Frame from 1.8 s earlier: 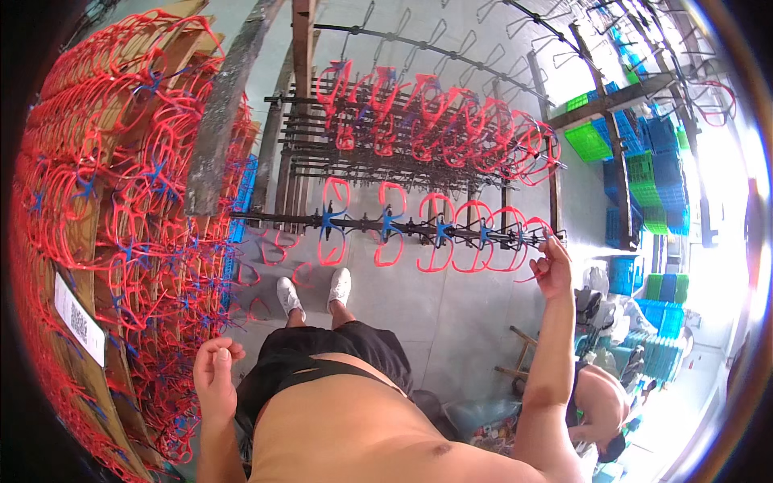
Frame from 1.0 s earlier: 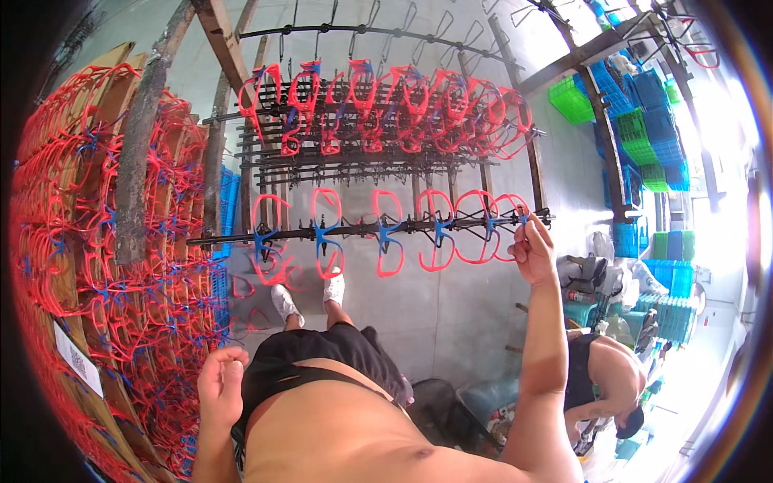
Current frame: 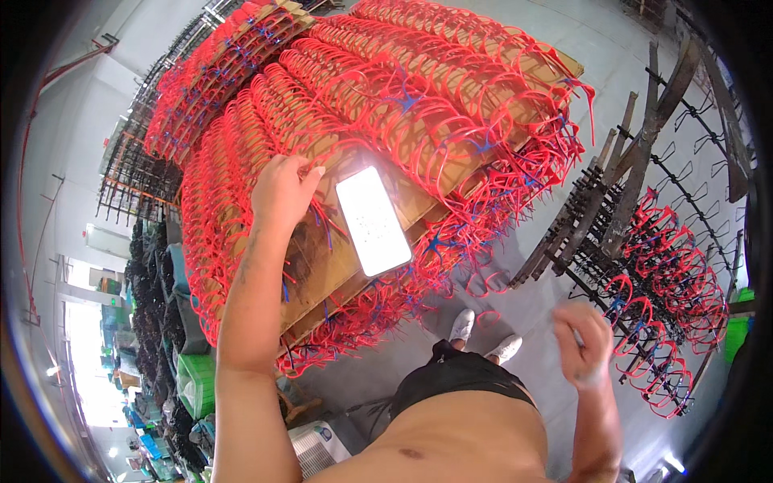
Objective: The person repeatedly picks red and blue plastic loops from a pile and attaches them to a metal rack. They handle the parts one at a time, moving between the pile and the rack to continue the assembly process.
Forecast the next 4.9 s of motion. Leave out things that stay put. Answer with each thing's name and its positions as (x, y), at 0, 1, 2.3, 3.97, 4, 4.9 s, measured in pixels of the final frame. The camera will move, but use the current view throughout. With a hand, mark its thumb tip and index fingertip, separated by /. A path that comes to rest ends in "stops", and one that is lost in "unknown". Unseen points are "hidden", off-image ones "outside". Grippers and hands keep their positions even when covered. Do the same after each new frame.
black metal rod with clips: (628, 332) (628, 332) (628, 332) (628, 332) (628, 332) (628, 349)
red and blue glasses frame: (486, 145) (517, 145) (612, 431) (672, 414) (674, 409) (677, 408)
red and blue glasses frame: (406, 104) (423, 102) (447, 214) (550, 402) (546, 399) (546, 369)
left hand: (316, 171)/(301, 163) (435, 134)/(419, 142) (466, 275)/(481, 253) (538, 431)/(550, 415) (534, 429)/(546, 413) (542, 407)/(553, 387)
right hand: (561, 328)/(563, 314) (535, 148)/(510, 113) (616, 452)/(620, 421) (680, 423)/(680, 415) (680, 420)/(681, 410) (682, 409)/(690, 399)

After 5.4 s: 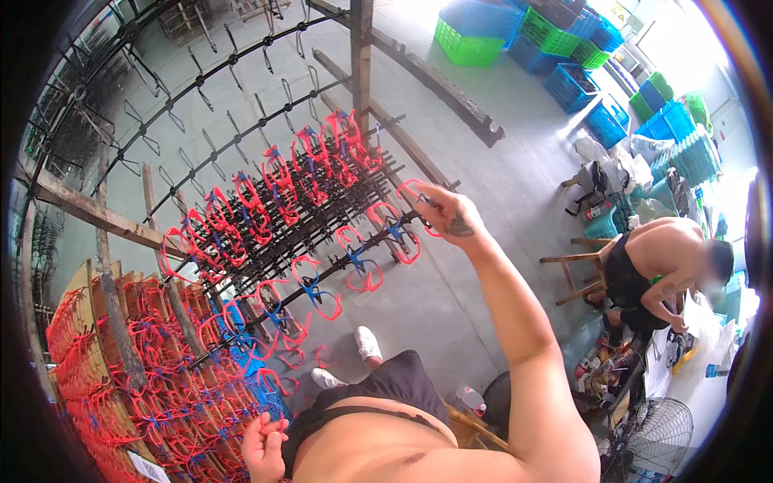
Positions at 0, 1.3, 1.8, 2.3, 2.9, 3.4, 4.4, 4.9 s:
red and blue glasses frame: (265, 398) (279, 463) (296, 458) (315, 453) (360, 445) (351, 417) (240, 436) (232, 335)
left hand: (273, 432)/(262, 414) (273, 470)/(273, 457) (245, 411)/(236, 405) (265, 396)/(273, 392) (203, 299)/(214, 298) (229, 336)/(227, 324) (81, 411)/(87, 413) unknown
right hand: (424, 206)/(425, 182) (298, 467)/(281, 449) (309, 464)/(314, 460) (332, 462)/(325, 461) (376, 454)/(365, 454) (369, 426)/(361, 425) (254, 452)/(256, 443) (232, 347)/(236, 323)

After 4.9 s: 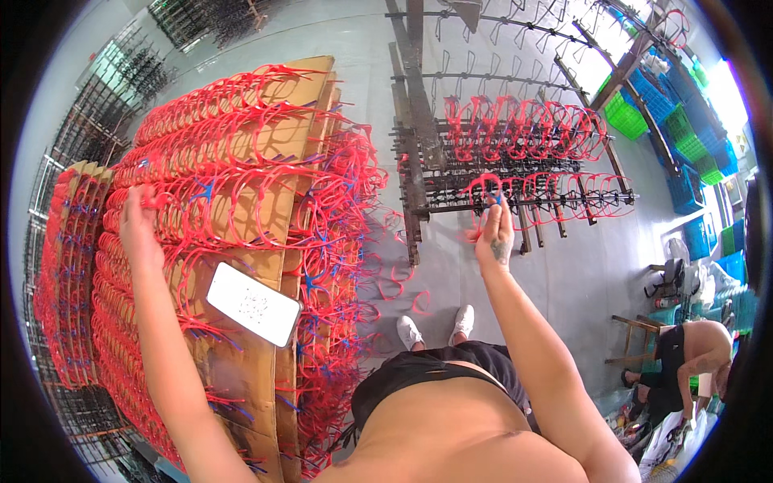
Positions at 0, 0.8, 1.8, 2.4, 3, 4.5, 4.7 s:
red and blue glasses frame: (495, 199) (470, 205) (441, 206) (457, 203) (476, 198) stops
red and blue glasses frame: (155, 199) (121, 199) (214, 244) (477, 249) (518, 246) (510, 198) (510, 198)
left hand: (130, 192)/(142, 186) (92, 220)/(108, 205) (165, 385)/(178, 337) (474, 313)/(470, 303) (457, 220)/(475, 227) (439, 247)/(428, 235) (233, 223)/(220, 220)
right hand: (497, 207)/(499, 193) (472, 211)/(465, 209) (456, 206)/(451, 215) (528, 286)/(515, 264) (519, 274)/(522, 260) (514, 227)/(525, 209) (462, 259)/(459, 242)

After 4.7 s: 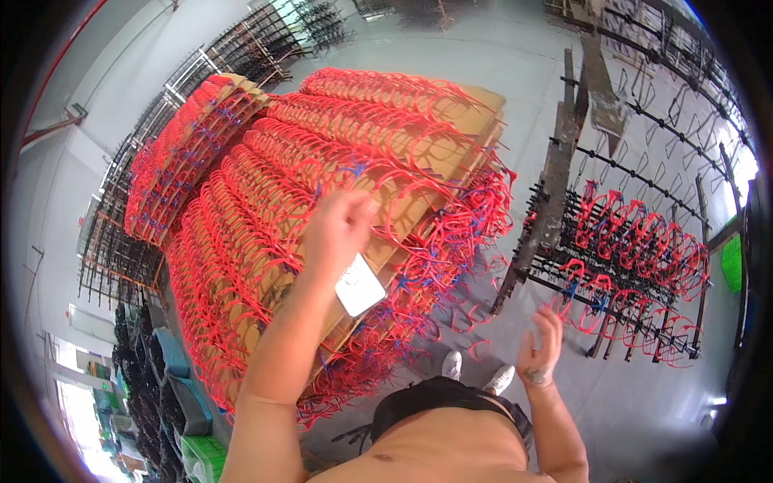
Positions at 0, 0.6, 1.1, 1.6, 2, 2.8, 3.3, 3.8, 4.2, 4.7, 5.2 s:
red and blue glasses frame: hidden (397, 197) (508, 373) (632, 336) (618, 314) (618, 310) (628, 314) stops
red and blue glasses frame: (358, 170) (333, 133) (430, 223) (520, 311) (513, 312) (551, 335) (598, 374) (642, 328) (638, 323) (640, 326) hidden
left hand: (374, 205)/(363, 196) (310, 144)/(326, 150) (413, 391)/(426, 239) (504, 369)/(519, 327) (499, 356)/(510, 324) (538, 373)/(547, 345) (567, 392)/(580, 372) (594, 286)/(593, 295) (593, 286)/(593, 296) (513, 384)/(514, 376) (283, 258)/(275, 249)
right hand: (532, 332)/(537, 316) (433, 195)/(431, 189) (518, 415)/(544, 382) (626, 354)/(630, 340) (622, 318)/(613, 315) (617, 316)/(609, 313) (598, 386)/(595, 374) (642, 336)/(645, 324) (644, 325)/(634, 327) (647, 332)/(642, 325) (504, 311)/(503, 302)

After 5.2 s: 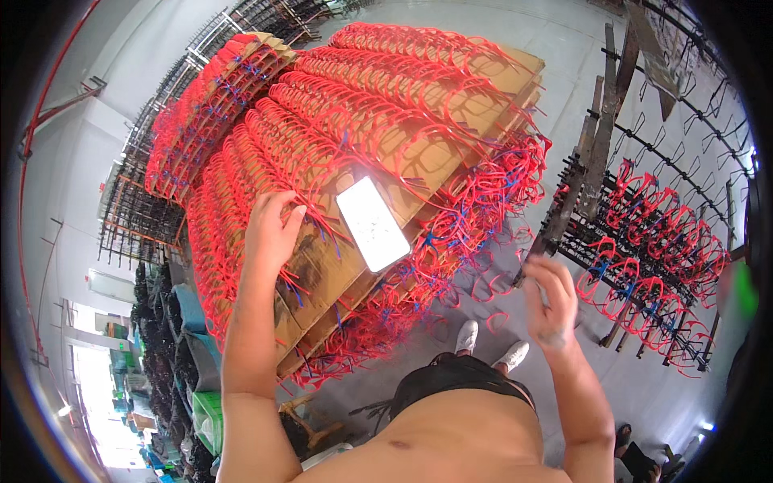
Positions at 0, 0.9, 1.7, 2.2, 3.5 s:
red and blue glasses frame: hidden (580, 316) (681, 344) (680, 337) (683, 337)
red and blue glasses frame: hidden (318, 111) (573, 338) (575, 357) (689, 349)
left hand: (302, 207)/(294, 198) (321, 126)/(326, 135) (558, 364)/(556, 358) (563, 379)/(560, 372) (556, 288)/(550, 264)
right hand: (532, 282)/(533, 272) (598, 362)/(605, 343) (677, 352)/(680, 341) (678, 342)/(669, 340) (694, 354)/(686, 351)

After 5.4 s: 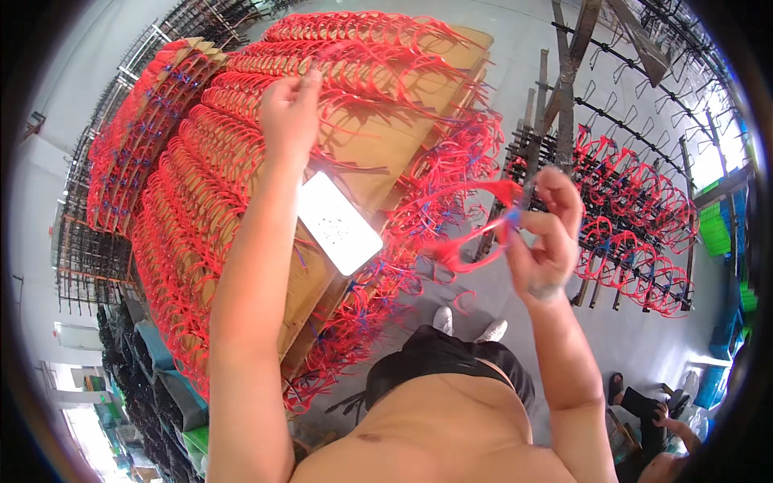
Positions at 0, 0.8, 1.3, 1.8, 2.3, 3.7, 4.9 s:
black metal rod with clips: (616, 266) (616, 266) (616, 266) (616, 266) (594, 272) (656, 222) (650, 156)
red and blue glasses frame: (489, 223) (688, 348) (682, 308) (682, 304) (681, 313) hidden hidden
red and blue glasses frame: (316, 66) (554, 305) (569, 308) (537, 273) (485, 251) (443, 308) (546, 302)
left hand: (325, 74)/(324, 85) (534, 336)/(541, 317) (554, 328)/(561, 305) (534, 301)/(522, 277) (488, 213)/(490, 209) (452, 277)/(444, 263) (556, 223)/(577, 228)
right hand: (499, 224)/(516, 216) (678, 360)/(675, 348) (688, 312)/(682, 305) (688, 308)/(679, 309) (688, 322)/(692, 311) (696, 348)/(693, 346) (727, 234)/(729, 227)

